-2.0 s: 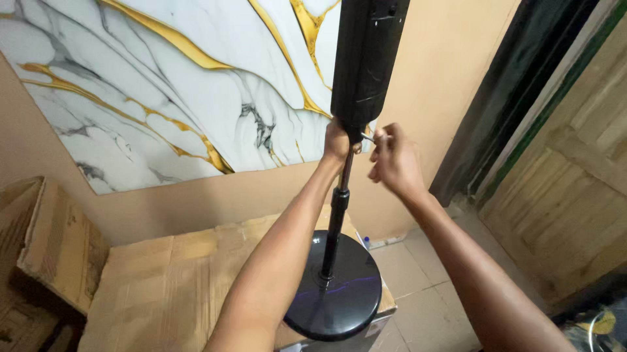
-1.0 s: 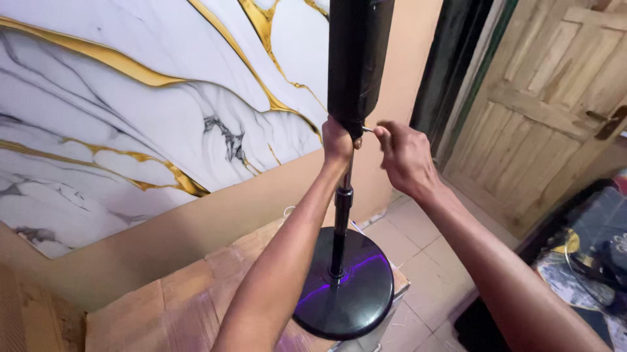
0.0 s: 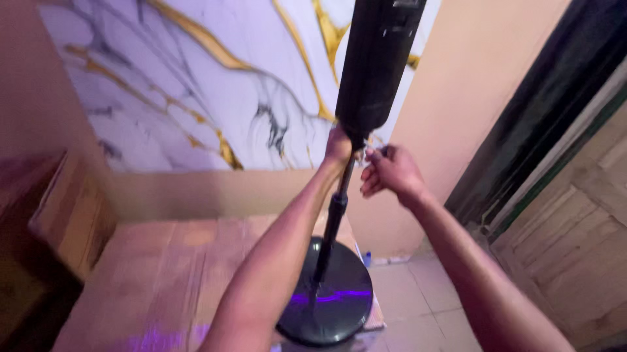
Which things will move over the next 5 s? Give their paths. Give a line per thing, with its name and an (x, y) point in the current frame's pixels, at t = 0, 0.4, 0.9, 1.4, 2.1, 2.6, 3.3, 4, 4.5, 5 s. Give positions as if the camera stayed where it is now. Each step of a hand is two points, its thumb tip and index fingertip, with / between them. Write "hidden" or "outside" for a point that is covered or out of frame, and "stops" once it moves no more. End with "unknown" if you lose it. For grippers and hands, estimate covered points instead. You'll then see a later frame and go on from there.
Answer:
metal screw with black knob: (374, 149) (367, 147) (371, 145) (369, 143) (383, 154) (379, 150) (379, 149) (384, 152) stops
black pedestal fan body: (375, 66) (358, 65) (366, 78) (362, 88) (367, 88) (371, 86) (373, 90) (377, 99) (380, 92) (380, 102)
left hand: (354, 124)/(361, 129) (341, 117)/(357, 128) (370, 129)/(370, 123) (366, 121)/(368, 126) (372, 126)/(374, 126) (375, 127)/(376, 124) (373, 127)/(375, 127) (381, 131)/(384, 129) (380, 130)/(384, 127) (387, 129)/(385, 134)
right hand: (368, 148)/(365, 158) (378, 141)/(360, 168) (375, 153)/(375, 151) (375, 150)/(371, 141) (371, 153)/(405, 131) (386, 151)/(374, 158) (384, 156)/(378, 141) (393, 150)/(401, 140) (402, 148)/(393, 161) (397, 150)/(381, 158)

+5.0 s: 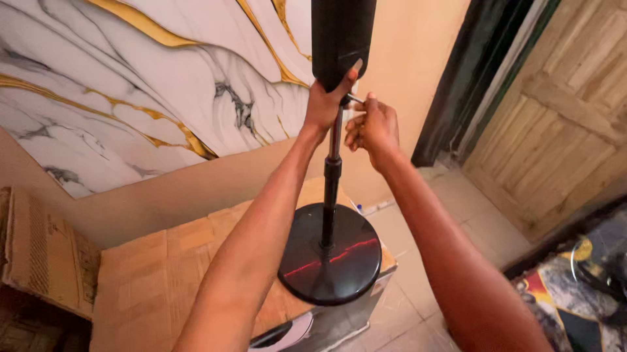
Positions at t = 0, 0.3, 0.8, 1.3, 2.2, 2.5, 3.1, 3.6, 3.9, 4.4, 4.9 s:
metal screw with black knob: (359, 101) (363, 107) (358, 101) (350, 102) (351, 97) (354, 108) (365, 96) (376, 89) (377, 89) (390, 76) (398, 74)
black pedestal fan body: (342, 44) (336, 55) (335, 50) (328, 52) (333, 29) (328, 16) (338, 24) (334, 25) (335, 25) (340, 5) (319, 1)
left hand: (354, 73)/(352, 79) (349, 78)/(349, 79) (348, 73)/(347, 74) (343, 76)/(342, 67) (349, 71)/(345, 66) (345, 75)/(339, 69) (359, 68)/(348, 63) (357, 65)/(341, 63) (361, 65)/(346, 68) (362, 39)/(347, 48) (342, 46)/(330, 43)
right hand: (367, 94)/(351, 106) (350, 99)/(353, 88) (352, 96)/(347, 91) (364, 104)/(349, 87) (356, 98)/(347, 96) (356, 113)/(346, 95) (370, 104)/(362, 87) (378, 91)/(365, 85) (385, 85)/(378, 75) (395, 77)/(391, 70) (403, 74)/(398, 69)

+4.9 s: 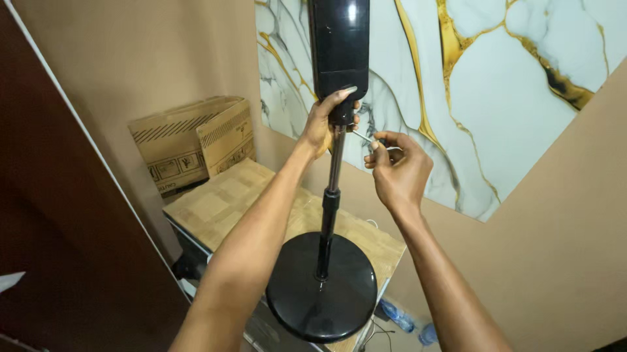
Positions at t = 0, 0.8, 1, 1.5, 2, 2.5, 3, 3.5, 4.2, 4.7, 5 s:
metal screw with black knob: (371, 142) (352, 163) (339, 151) (343, 147) (355, 147) (320, 139) (334, 138) (328, 139) (312, 136) (319, 142) (326, 143)
black pedestal fan body: (341, 53) (360, 72) (351, 74) (355, 80) (355, 86) (354, 91) (347, 96) (351, 104) (359, 105) (362, 108) (358, 103)
left hand: (341, 92)/(354, 92) (347, 95)/(365, 103) (341, 100)/(357, 111) (338, 109)/(353, 120) (338, 114)/(357, 122) (339, 117)/(352, 130) (333, 116)/(354, 122) (336, 114)/(362, 122) (337, 135)/(352, 143) (343, 137)/(359, 141) (335, 134)/(353, 140)
right hand: (377, 145)/(377, 139) (343, 155)/(353, 155) (326, 143)/(344, 141) (331, 139)/(342, 140) (355, 158)/(360, 153) (320, 138)/(321, 134) (337, 137)/(345, 140) (322, 139)/(335, 143) (312, 143)/(316, 139) (312, 140)/(326, 143) (327, 138)/(337, 145)

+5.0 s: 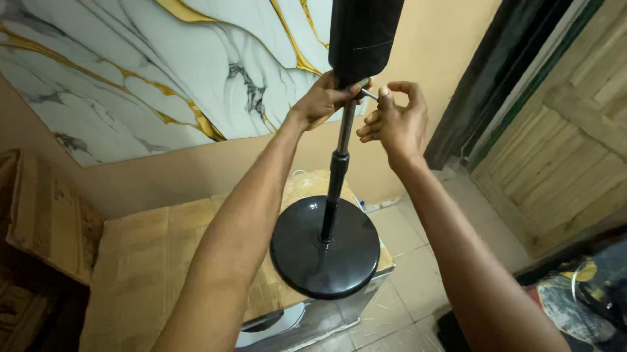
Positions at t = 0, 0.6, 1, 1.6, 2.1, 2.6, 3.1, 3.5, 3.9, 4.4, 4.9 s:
metal screw with black knob: (373, 97) (370, 92) (369, 93) (370, 93) (370, 95) (378, 92) (387, 88) (377, 82) (380, 89) (371, 95) (367, 95)
black pedestal fan body: (363, 41) (355, 29) (355, 29) (349, 33) (355, 25) (349, 26) (341, 29) (354, 20) (355, 27) (365, 28) (358, 36)
left hand: (361, 86)/(368, 83) (350, 60)/(360, 80) (345, 55)/(358, 69) (333, 58)/(344, 48) (339, 61)/(337, 43) (331, 54)/(355, 61) (325, 52)/(345, 56) (335, 52)/(350, 49) (344, 51)/(363, 70) (354, 61)/(367, 86) (352, 60)/(362, 83)
right hand: (383, 90)/(384, 92) (376, 86)/(379, 89) (377, 87)/(376, 104) (372, 90)/(371, 93) (366, 109)/(378, 97) (372, 111)/(380, 99) (381, 91)/(391, 73) (378, 83)/(387, 77) (381, 86)/(391, 79) (380, 95)/(380, 90) (375, 93)/(380, 95)

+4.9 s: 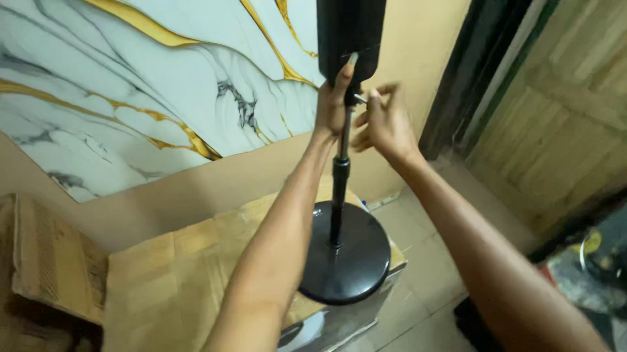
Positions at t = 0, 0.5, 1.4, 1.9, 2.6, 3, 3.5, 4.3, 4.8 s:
metal screw with black knob: (363, 101) (371, 107) (375, 101) (377, 99) (377, 102) (379, 101) (379, 93) (379, 93) (383, 86)
black pedestal fan body: (350, 42) (360, 40) (370, 43) (373, 36) (368, 41) (359, 35) (358, 20) (347, 17) (361, 9)
left hand: (346, 67)/(357, 89) (357, 67)/(366, 85) (366, 67)/(375, 83) (366, 67)/(375, 87) (359, 78)/(373, 97) (375, 78)/(361, 58) (364, 65)/(367, 60) (383, 61)/(362, 47) (382, 49)/(366, 49)
right hand: (372, 98)/(377, 100) (355, 103)/(382, 93) (380, 100)/(386, 98) (381, 98)/(385, 95) (378, 95)/(387, 104) (375, 111)/(387, 87) (324, 114)/(336, 117) (325, 116)/(330, 122) (380, 92)/(393, 93)

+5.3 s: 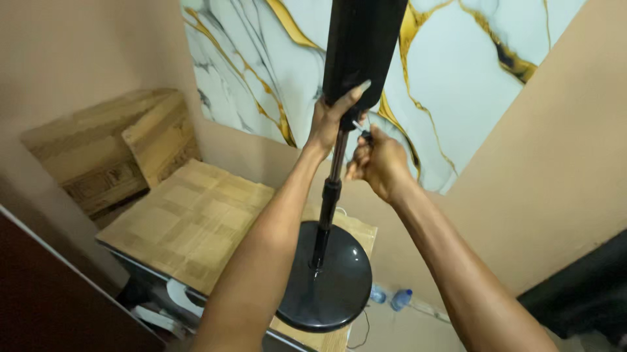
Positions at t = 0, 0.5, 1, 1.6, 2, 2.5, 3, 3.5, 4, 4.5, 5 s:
metal screw with black knob: (364, 133) (361, 131) (366, 130) (363, 128) (368, 133) (368, 129) (372, 132) (365, 129) (368, 134) (364, 135) (353, 127)
black pedestal fan body: (362, 57) (356, 51) (363, 44) (366, 43) (359, 54) (364, 54) (367, 55) (360, 61) (359, 60) (356, 65) (351, 69)
left hand: (358, 92)/(367, 89) (359, 95)/(363, 95) (361, 105)/(365, 103) (331, 93)/(360, 107) (331, 91)/(358, 98) (339, 90)/(363, 101) (341, 90)/(365, 109) (336, 90)/(363, 106) (334, 95)/(352, 82) (337, 92)/(353, 112) (332, 90)/(352, 108)
right hand: (376, 124)/(362, 144) (375, 119)/(357, 143) (369, 125)/(379, 143) (369, 125)/(382, 149) (375, 118)/(366, 149) (378, 121)/(375, 125) (383, 117)/(374, 150) (365, 128)/(385, 141) (378, 121)/(368, 153) (368, 120)/(367, 144) (359, 128)/(372, 148)

